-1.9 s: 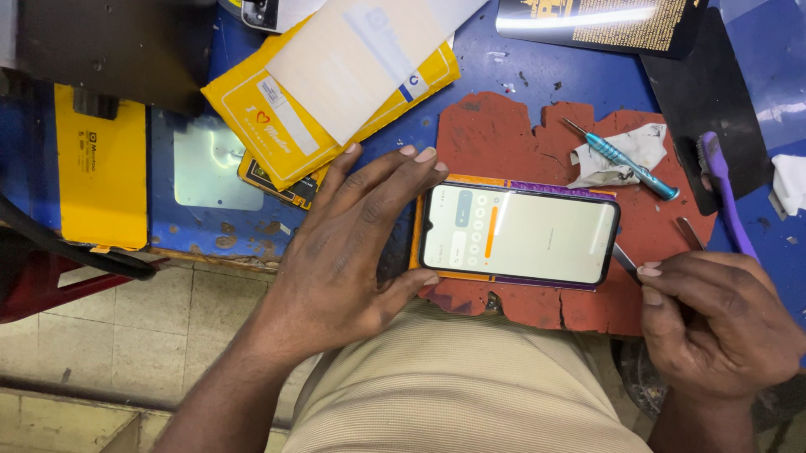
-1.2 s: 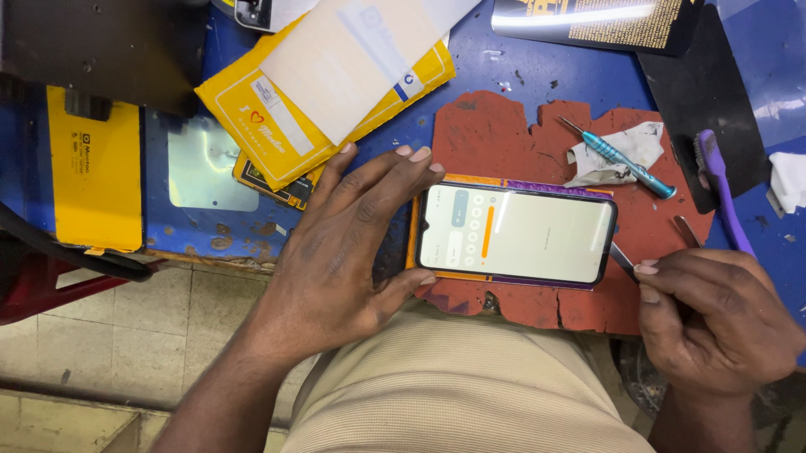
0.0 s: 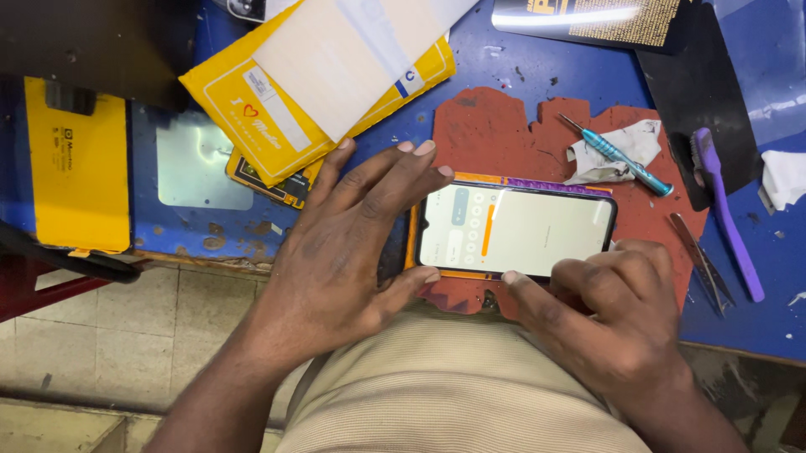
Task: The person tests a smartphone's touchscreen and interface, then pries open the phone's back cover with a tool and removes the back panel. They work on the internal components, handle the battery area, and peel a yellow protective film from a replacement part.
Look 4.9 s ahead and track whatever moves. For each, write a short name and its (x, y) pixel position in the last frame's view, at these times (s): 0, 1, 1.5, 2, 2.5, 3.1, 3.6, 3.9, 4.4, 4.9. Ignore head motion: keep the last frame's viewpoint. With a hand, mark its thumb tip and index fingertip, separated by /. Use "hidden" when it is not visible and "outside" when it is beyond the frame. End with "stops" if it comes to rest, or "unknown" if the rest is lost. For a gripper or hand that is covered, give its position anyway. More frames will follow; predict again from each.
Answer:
left hand: (435, 278)/(424, 146) (428, 275)/(415, 150) (421, 276)/(409, 144) (419, 276)/(403, 151) (417, 276)/(398, 148) (415, 278)/(395, 151) (415, 282)/(398, 153) (415, 282)/(399, 154) (418, 284)/(410, 164) (419, 284)/(406, 158)
right hand: (515, 300)/(515, 280) (549, 302)/(553, 284) (566, 297)/(568, 286) (580, 304)/(582, 289) (583, 308)/(595, 291) (580, 303)/(582, 281) (562, 308)/(564, 276) (578, 305)/(573, 275) (581, 298)/(571, 269) (592, 292)/(585, 263)

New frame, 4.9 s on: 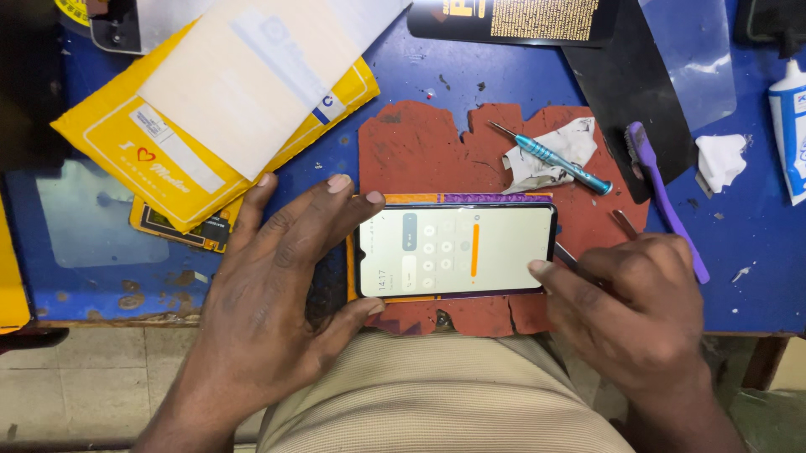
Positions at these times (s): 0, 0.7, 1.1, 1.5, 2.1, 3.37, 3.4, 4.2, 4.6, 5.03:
light blue smartphone: (455, 249) (455, 249) (455, 249) (455, 249) (455, 249) (455, 249) (455, 249) (455, 255) (458, 287) (471, 291)
replacement display with yellow backing: (455, 249) (455, 249) (455, 249) (455, 249) (455, 249) (455, 249) (455, 249) (455, 255) (458, 287) (471, 291)
left hand: (377, 305)/(338, 185) (377, 304)/(339, 187) (377, 305)/(340, 186) (377, 306)/(339, 183) (377, 306)/(342, 180) (386, 298)/(360, 188) (386, 298)/(363, 189) (392, 289)/(374, 197) (384, 293)/(389, 297) (398, 311)/(358, 260)
right hand: (553, 287)/(542, 262) (553, 282)/(541, 252) (554, 262)/(541, 243) (555, 256)/(542, 236) (557, 246)/(545, 228) (478, 234)/(441, 213) (475, 236)/(436, 215) (476, 283)/(479, 172) (459, 278)/(476, 209) (474, 275)/(495, 204)

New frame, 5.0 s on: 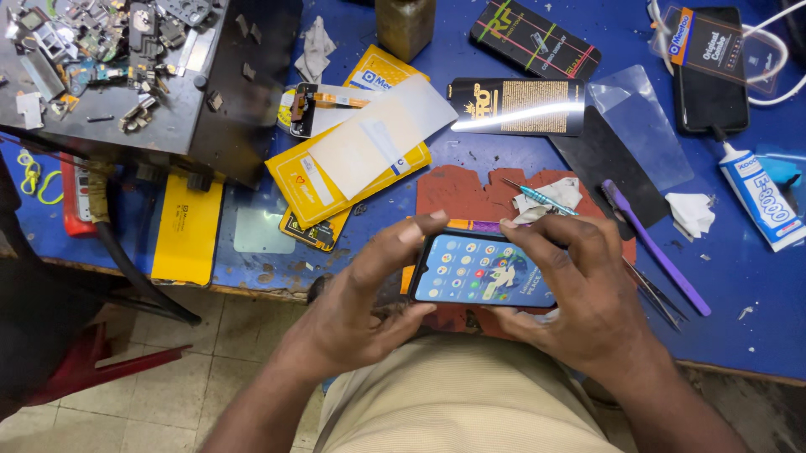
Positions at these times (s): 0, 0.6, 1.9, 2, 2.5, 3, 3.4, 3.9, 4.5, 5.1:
light blue smartphone: (485, 269) (473, 251) (429, 220) (429, 219) (432, 223) (452, 224) (475, 252) (476, 254) (480, 258) (463, 237)
replacement display with yellow backing: (485, 269) (472, 251) (428, 220) (428, 219) (431, 223) (450, 224) (473, 251) (474, 253) (478, 257) (461, 237)
left hand: (434, 311)/(409, 233) (461, 306)/(459, 185) (369, 192)/(460, 176) (368, 194)/(456, 177) (370, 203)/(462, 192) (390, 211)/(485, 207) (412, 233)/(505, 235) (413, 237)/(501, 240) (416, 241)/(503, 242) (392, 221)/(491, 216)
right hand: (501, 303)/(508, 228) (476, 309)/(513, 198) (528, 294)/(542, 243) (528, 294)/(541, 244) (522, 296)/(538, 250) (506, 329)/(512, 291) (484, 343)/(483, 283) (505, 337)/(512, 280) (505, 325)/(515, 254) (480, 368)/(469, 335)

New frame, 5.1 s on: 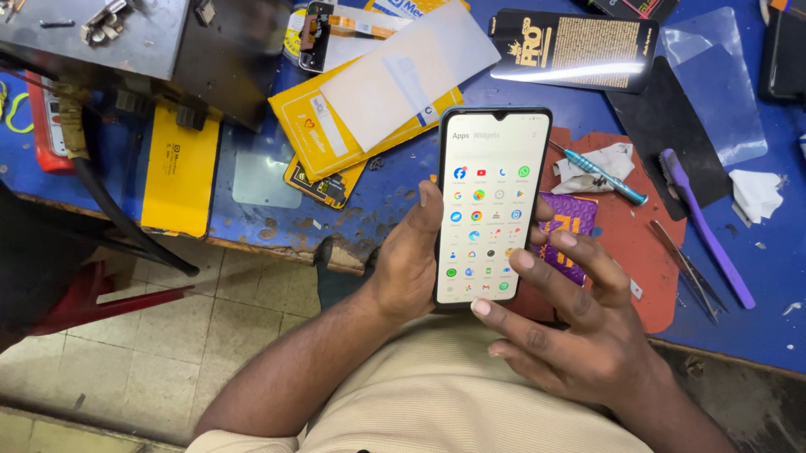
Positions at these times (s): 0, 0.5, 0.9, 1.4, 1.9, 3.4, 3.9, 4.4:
light blue smartphone: (491, 208) (500, 199) (649, 217) (499, 227) (487, 215) stops
replacement display with yellow backing: (491, 208) (505, 200) (706, 233) (755, 240) (691, 236) (620, 219) stops
left hand: (412, 183)/(520, 184) (462, 203)/(523, 159) (616, 302)/(607, 155) (502, 285)/(463, 156) (391, 242)/(384, 166) outside outside (100, 219)/(22, 175)
right hand: (490, 343)/(484, 311) (537, 306)/(554, 253) (550, 290)/(589, 213) (629, 285)/(707, 185) (700, 296)/(756, 218) unknown

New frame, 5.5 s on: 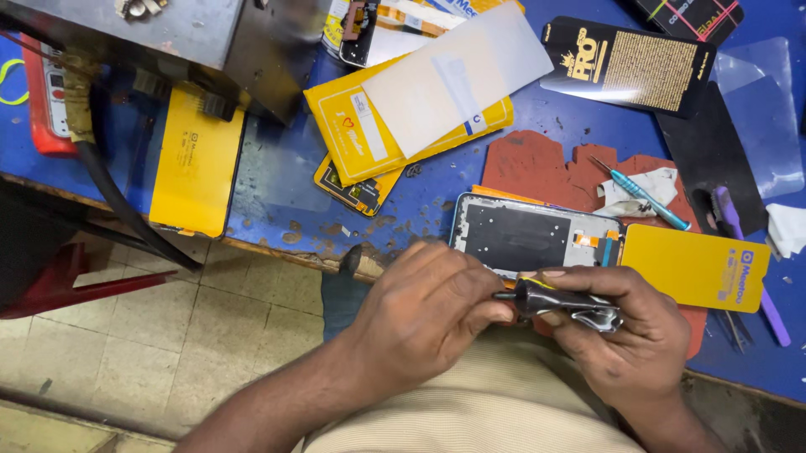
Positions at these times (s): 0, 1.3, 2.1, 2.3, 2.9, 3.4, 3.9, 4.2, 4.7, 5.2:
crumpled black glue tube: (564, 305) (523, 238) (520, 240) (522, 241) (523, 241) (523, 239) (549, 241) (655, 219) (638, 210) (530, 233)
left hand: (509, 315)/(494, 283) (498, 308)/(481, 305) (502, 310)/(482, 308) (501, 309)/(479, 308) (502, 308)/(480, 308) (503, 306)/(481, 306) (494, 304)/(476, 307) stops
right hand: (546, 314)/(561, 282) (516, 240)/(544, 225) (516, 244)/(543, 231) (517, 243)/(544, 233) (518, 242)/(544, 230) (517, 238)/(541, 227) (541, 239)/(558, 227) (647, 220)/(675, 182) (656, 219)/(677, 151) (521, 248)/(548, 217)

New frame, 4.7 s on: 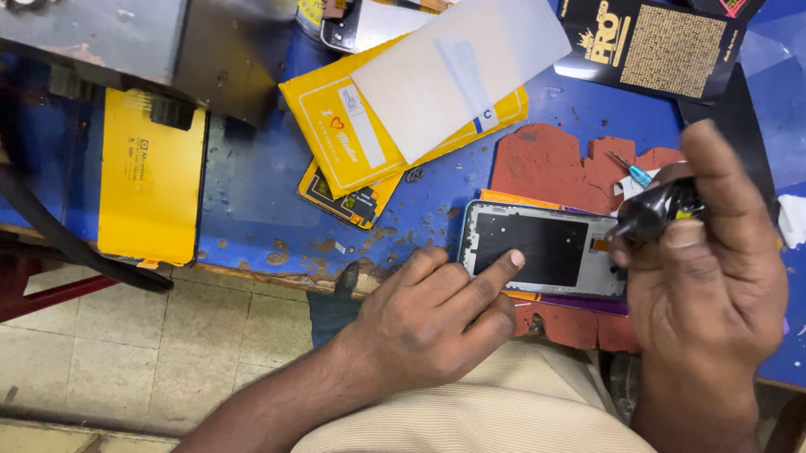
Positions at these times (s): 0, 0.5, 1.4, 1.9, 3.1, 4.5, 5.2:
crumpled black glue tube: (657, 211) (538, 234) (521, 234) (521, 233) (542, 237) (582, 246) (604, 250)
right hand: (679, 224)/(701, 147) (528, 249)/(559, 219) (518, 250)/(541, 222) (524, 246)/(541, 228) (546, 248)/(559, 229) (582, 254)/(604, 240) (605, 264)/(630, 250)

